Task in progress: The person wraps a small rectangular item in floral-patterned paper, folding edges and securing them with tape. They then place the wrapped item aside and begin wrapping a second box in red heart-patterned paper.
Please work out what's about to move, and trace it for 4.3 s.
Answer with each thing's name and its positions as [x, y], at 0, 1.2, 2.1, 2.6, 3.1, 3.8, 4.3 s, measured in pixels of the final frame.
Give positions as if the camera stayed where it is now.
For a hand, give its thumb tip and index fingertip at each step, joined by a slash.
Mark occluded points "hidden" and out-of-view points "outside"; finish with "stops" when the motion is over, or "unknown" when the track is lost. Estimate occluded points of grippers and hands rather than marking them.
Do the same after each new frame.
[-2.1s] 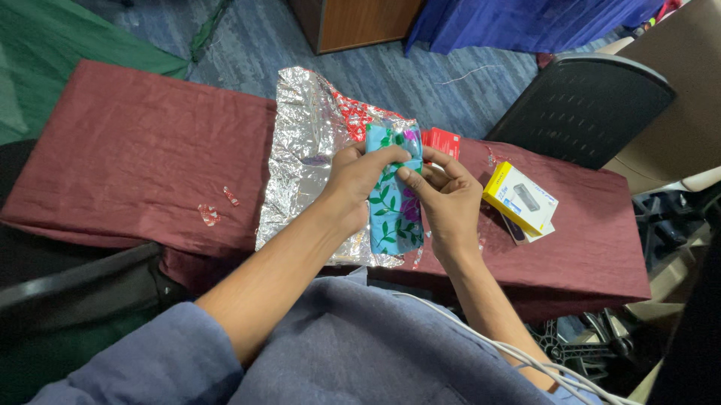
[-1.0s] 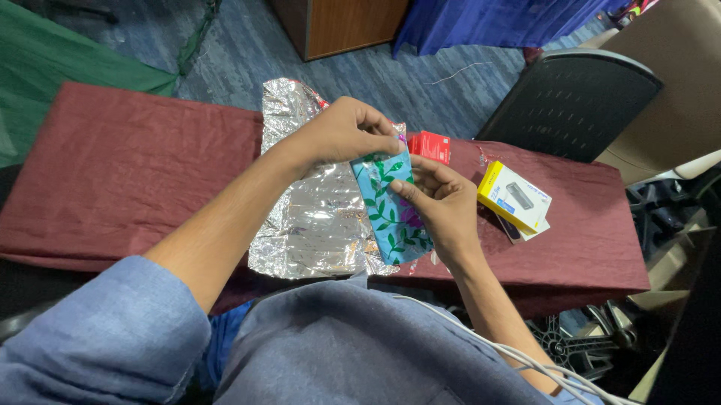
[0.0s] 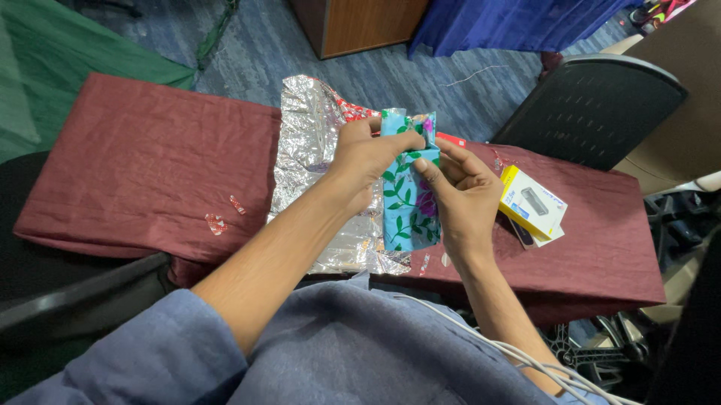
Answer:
small box wrapped in blue floral paper: [410, 189] [420, 189] [432, 200] [409, 204] [407, 212] [415, 209] [417, 215]
left hand: [419, 142]/[415, 136] [431, 135]/[427, 134] [435, 149]/[430, 146] [408, 156]/[409, 145] [405, 163]/[403, 159] [420, 158]/[421, 141] [423, 163]/[427, 154]
right hand: [420, 164]/[430, 138] [433, 163]/[441, 147] [445, 172]/[449, 157] [421, 173]/[421, 158] [416, 177]/[413, 164] [428, 169]/[429, 158] [428, 170]/[443, 140]

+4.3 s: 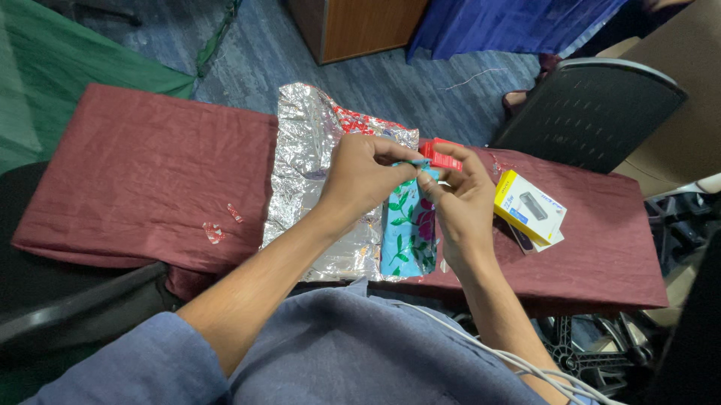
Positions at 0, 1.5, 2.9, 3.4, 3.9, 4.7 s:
small box wrapped in blue floral paper: [410, 220] [410, 224] [401, 202] [407, 205] [402, 189] [403, 200]
left hand: [414, 169]/[419, 160] [403, 175]/[406, 141] [400, 144]/[399, 168] [421, 162]/[400, 143] [414, 167]/[408, 151] [439, 160]/[428, 153]
right hand: [420, 175]/[435, 145] [416, 182]/[416, 167] [413, 173]/[417, 157] [429, 173]/[433, 160] [439, 160]/[432, 164] [450, 163]/[440, 160]

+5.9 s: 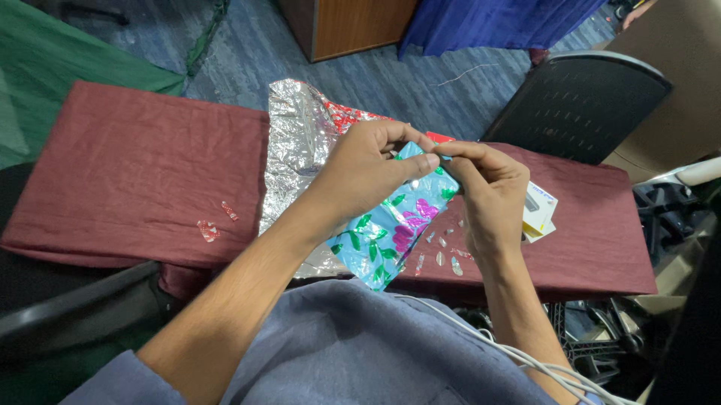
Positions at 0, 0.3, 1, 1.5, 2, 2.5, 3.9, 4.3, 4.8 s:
left hand: [436, 163]/[437, 155] [429, 168]/[430, 164] [432, 171]/[426, 148] [433, 175]/[428, 163] [437, 169]/[436, 161] [432, 162]/[429, 153] [391, 169]/[392, 166] [399, 160]/[390, 149] [400, 157]/[387, 144]
right hand: [452, 159]/[444, 150] [447, 159]/[434, 156] [435, 176]/[431, 172] [441, 179]/[442, 168] [449, 179]/[444, 156] [444, 171]/[434, 155] [407, 180]/[405, 175] [417, 165]/[405, 168] [407, 172]/[400, 175]

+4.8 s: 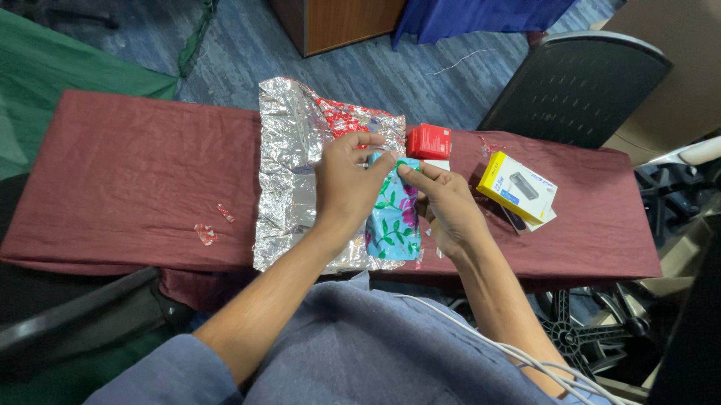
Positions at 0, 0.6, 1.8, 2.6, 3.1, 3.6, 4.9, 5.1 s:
small box wrapped in blue floral paper: [393, 209] [400, 197] [357, 218] [359, 211] [361, 212] [361, 207] [390, 177] [386, 174]
small piece of clear tape: hidden hidden [445, 230] [447, 233] [456, 231] [464, 210] [408, 148] [402, 143]
left hand: [396, 155]/[382, 142] [394, 151]/[386, 171] [345, 185]/[346, 201] [355, 173]/[344, 194] [355, 175]/[347, 195] [357, 168]/[346, 187] [400, 158]/[384, 157] [399, 161]/[381, 153]
right hand: [403, 170]/[396, 172] [405, 161]/[396, 146] [448, 234]/[455, 234] [454, 236]/[454, 233] [468, 229]/[467, 230] [473, 206]/[470, 208] [415, 158]/[414, 160] [411, 154]/[409, 156]

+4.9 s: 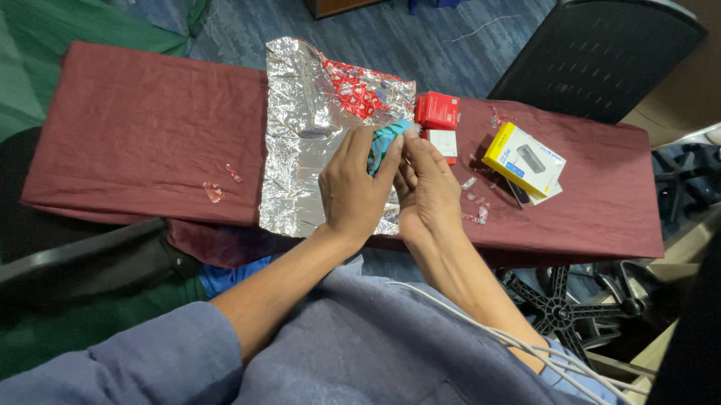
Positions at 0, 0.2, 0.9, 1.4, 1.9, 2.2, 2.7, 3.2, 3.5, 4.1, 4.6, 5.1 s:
small box wrapped in blue floral paper: [390, 160] [385, 156] [349, 140] [319, 109] [335, 147] [325, 150] [337, 166] [376, 187] [380, 189] [359, 154] [345, 169] [338, 160]
left hand: [400, 140]/[383, 138] [398, 143]/[380, 134] [356, 141]/[346, 114] [322, 89]/[314, 94] [322, 88]/[323, 118] [309, 88]/[314, 117] [322, 114]/[294, 99] [362, 155]/[357, 159] [367, 165]/[368, 177] [327, 149]/[336, 151] [343, 160]/[346, 169] [332, 148]/[338, 156]
right hand: [417, 139]/[417, 141] [414, 135]/[412, 137] [371, 108]/[376, 122] [375, 84]/[364, 102] [351, 93]/[338, 105] [334, 110]/[323, 115] [335, 137]/[332, 140] [360, 169]/[378, 114] [361, 173]/[370, 116] [383, 141]/[380, 138] [365, 134]/[362, 127] [345, 152]/[345, 157]

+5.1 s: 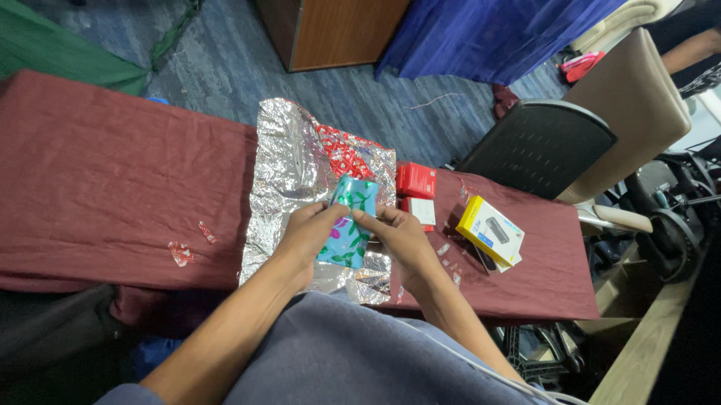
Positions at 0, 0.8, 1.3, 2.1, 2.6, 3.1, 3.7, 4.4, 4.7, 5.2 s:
small box wrapped in blue floral paper: [349, 222] [361, 244] [352, 244] [357, 212] [373, 200] [384, 195] [381, 202] [370, 217] [365, 221] [368, 215]
left hand: [344, 210]/[348, 217] [365, 201]/[355, 191] [351, 200]/[349, 190] [356, 203]/[357, 207] [382, 194]/[378, 190] [387, 182]/[387, 184] [386, 169]/[386, 177] [375, 199]/[375, 202] [366, 193]/[370, 199] [374, 183]/[353, 202]
right hand: [358, 216]/[356, 220] [369, 226]/[361, 231] [359, 229]/[350, 228] [369, 202]/[381, 202] [388, 198]/[399, 192] [404, 193]/[413, 182] [400, 202]/[408, 191] [387, 216]/[390, 205] stops

